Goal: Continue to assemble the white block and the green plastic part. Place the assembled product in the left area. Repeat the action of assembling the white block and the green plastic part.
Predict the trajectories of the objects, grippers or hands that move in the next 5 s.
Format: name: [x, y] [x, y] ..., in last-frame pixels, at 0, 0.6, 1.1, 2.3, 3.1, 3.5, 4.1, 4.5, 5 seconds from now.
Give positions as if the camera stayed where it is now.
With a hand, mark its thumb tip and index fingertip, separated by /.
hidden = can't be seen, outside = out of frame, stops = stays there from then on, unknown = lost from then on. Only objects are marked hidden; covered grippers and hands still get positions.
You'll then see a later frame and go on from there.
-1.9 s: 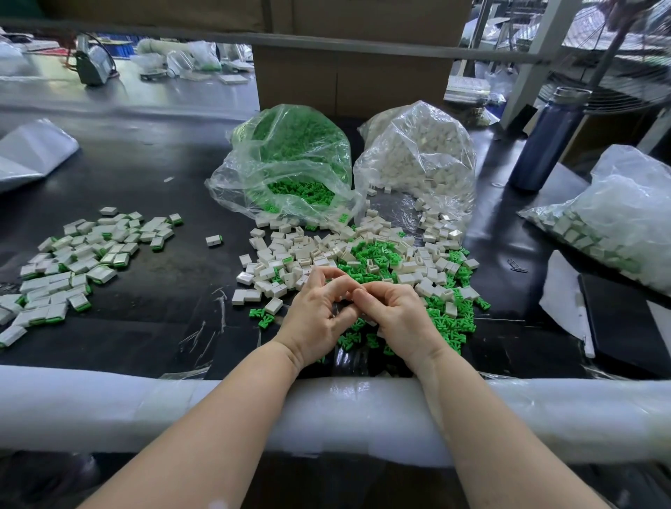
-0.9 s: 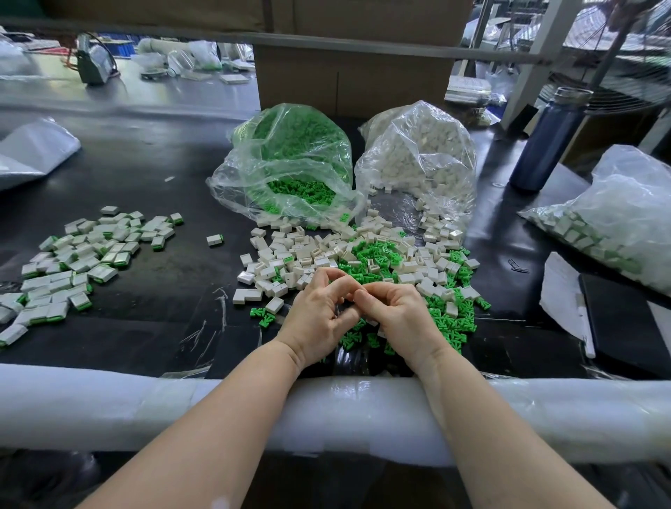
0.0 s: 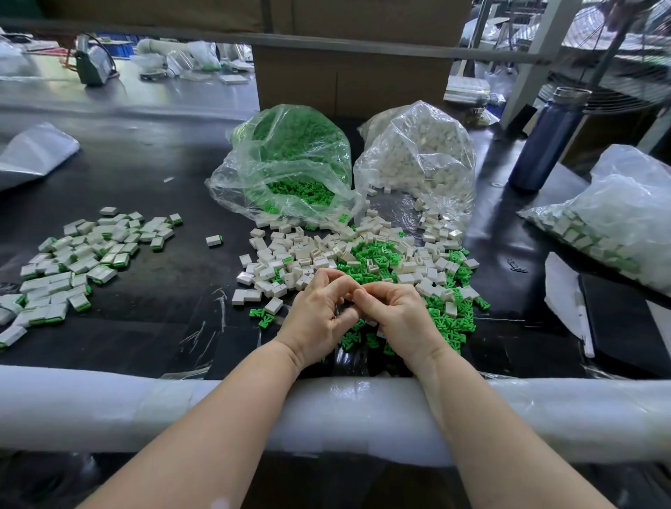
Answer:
white block: [344, 298] [344, 299] [349, 291] [305, 265] hidden hidden hidden hidden hidden
green plastic part: hidden hidden [357, 290] [310, 266] hidden hidden hidden hidden hidden
left hand: [357, 308]/[361, 300] [359, 308]/[362, 302] [358, 294]/[364, 286] [302, 267]/[305, 249] [324, 290]/[323, 275] [331, 286]/[325, 272] [340, 289]/[331, 287] [338, 289]/[332, 289] [345, 287]/[343, 288]
right hand: [349, 290]/[340, 297] [351, 291]/[344, 304] [360, 279]/[350, 282] [363, 286]/[365, 289] [347, 305]/[345, 299] [357, 296]/[360, 296] [365, 289]/[362, 287] stops

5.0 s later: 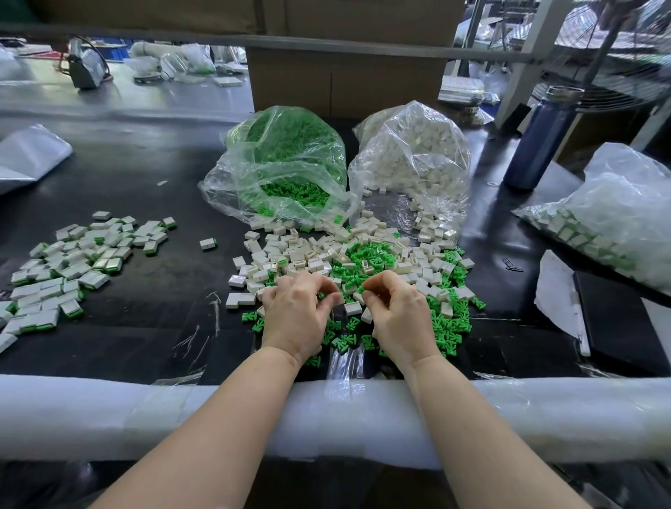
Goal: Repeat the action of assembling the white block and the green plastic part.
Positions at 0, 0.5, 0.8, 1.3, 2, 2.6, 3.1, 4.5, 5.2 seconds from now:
left hand: [340, 289]/[338, 290] [346, 293]/[352, 287] [346, 293]/[353, 286] [349, 296]/[356, 292] [356, 305]/[353, 282] [346, 290]/[352, 293] [354, 293]/[354, 282] [349, 295]/[349, 302] [349, 292]/[351, 289]
right hand: [363, 290]/[361, 289] [356, 291]/[353, 288] [354, 294]/[348, 293] [354, 296]/[350, 292] [357, 290]/[356, 289] [353, 290]/[354, 300] [355, 289]/[355, 288] [353, 299]/[353, 304] [354, 290]/[349, 292]

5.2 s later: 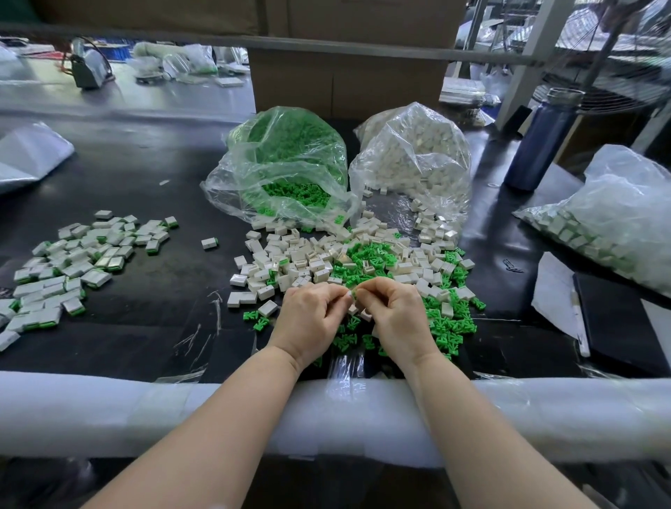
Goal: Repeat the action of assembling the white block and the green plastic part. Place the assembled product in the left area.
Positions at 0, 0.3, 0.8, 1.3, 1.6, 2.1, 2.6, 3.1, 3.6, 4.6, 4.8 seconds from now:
white block: [349, 297] [342, 298] hidden hidden hidden hidden [341, 292] [342, 290] [296, 265] hidden hidden
green plastic part: [350, 299] [349, 297] hidden hidden hidden hidden [349, 290] [348, 290] [300, 265] hidden hidden
left hand: [350, 292]/[351, 289] [349, 299]/[351, 294] [356, 299]/[358, 287] [358, 305]/[365, 290] [358, 305]/[364, 293] [360, 308]/[367, 296] [353, 293]/[351, 285] [348, 293]/[348, 283] [296, 269]/[297, 250] [335, 299]/[341, 291] [340, 301]/[340, 291]
right hand: [355, 290]/[350, 291] [351, 295]/[350, 293] [344, 287]/[333, 290] [345, 298]/[339, 292] [345, 299]/[340, 294] [345, 301]/[343, 298] [350, 292]/[351, 289] [354, 286]/[356, 291] [354, 290]/[358, 295] [330, 315]/[330, 312] [339, 312]/[345, 312]

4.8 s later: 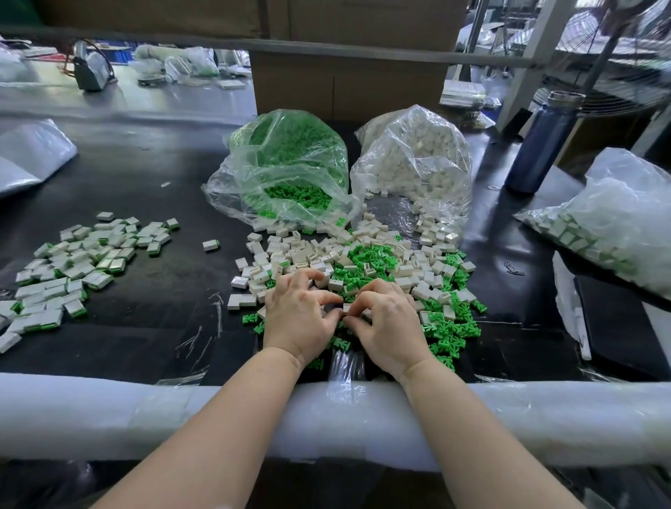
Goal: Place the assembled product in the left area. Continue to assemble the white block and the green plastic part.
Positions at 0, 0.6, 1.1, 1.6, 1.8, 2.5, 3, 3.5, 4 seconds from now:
white block: hidden hidden [350, 310] [342, 298] [345, 301] [349, 303] [349, 310] [349, 297] [351, 302]
left hand: [341, 303]/[341, 294] [326, 290]/[330, 285] [355, 305]/[347, 298] [349, 302]/[349, 286] [356, 306]/[353, 295] [353, 303]/[359, 294] [356, 314]/[359, 304] [355, 301]/[354, 294] [352, 301]/[355, 299]
right hand: [340, 314]/[346, 314] [331, 314]/[335, 309] [366, 288]/[362, 284] [359, 292]/[356, 286] [355, 293]/[358, 294] [355, 300]/[351, 289] [350, 308]/[353, 301] [358, 290]/[355, 290] [353, 295]/[353, 300]

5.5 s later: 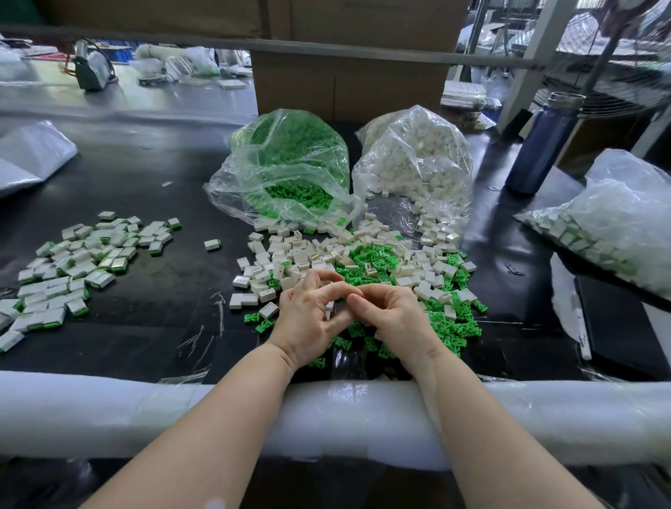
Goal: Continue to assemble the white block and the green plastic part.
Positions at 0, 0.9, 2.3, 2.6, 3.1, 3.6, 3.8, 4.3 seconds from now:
right hand: [345, 298]/[336, 296] [345, 300]/[340, 300] [346, 299]/[342, 305] [347, 296]/[341, 302] [347, 301]/[343, 305] [350, 287]/[341, 289] [357, 288]/[354, 288] [354, 293]/[356, 296]

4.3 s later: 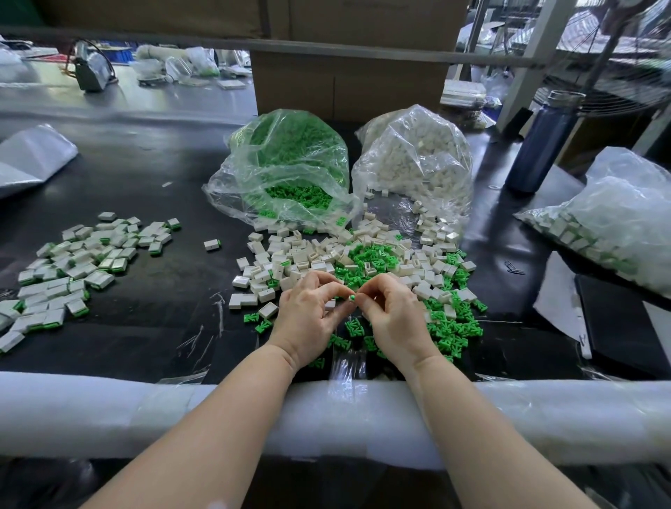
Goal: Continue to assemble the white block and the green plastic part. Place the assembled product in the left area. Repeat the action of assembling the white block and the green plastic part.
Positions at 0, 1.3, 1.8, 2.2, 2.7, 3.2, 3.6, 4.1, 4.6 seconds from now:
white block: [349, 298] [294, 275] hidden hidden hidden hidden hidden hidden hidden
white block: hidden [328, 304] [328, 304] [330, 305] [336, 300] [342, 295] [337, 296] [342, 291] [347, 299]
left hand: [354, 298]/[355, 293] [303, 276]/[285, 250] [318, 294]/[320, 289] [326, 295]/[327, 294] [335, 292]/[338, 284] [341, 290]/[347, 287] [337, 297]/[340, 282] [339, 295]/[341, 285] [350, 298]/[356, 291]
right hand: [353, 293]/[356, 296] [357, 297]/[355, 298] [351, 314]/[344, 310] [346, 309]/[349, 306] [359, 294]/[360, 290] [360, 294]/[360, 291] [361, 292]/[357, 287] [362, 293]/[359, 290] [360, 295]/[355, 294]

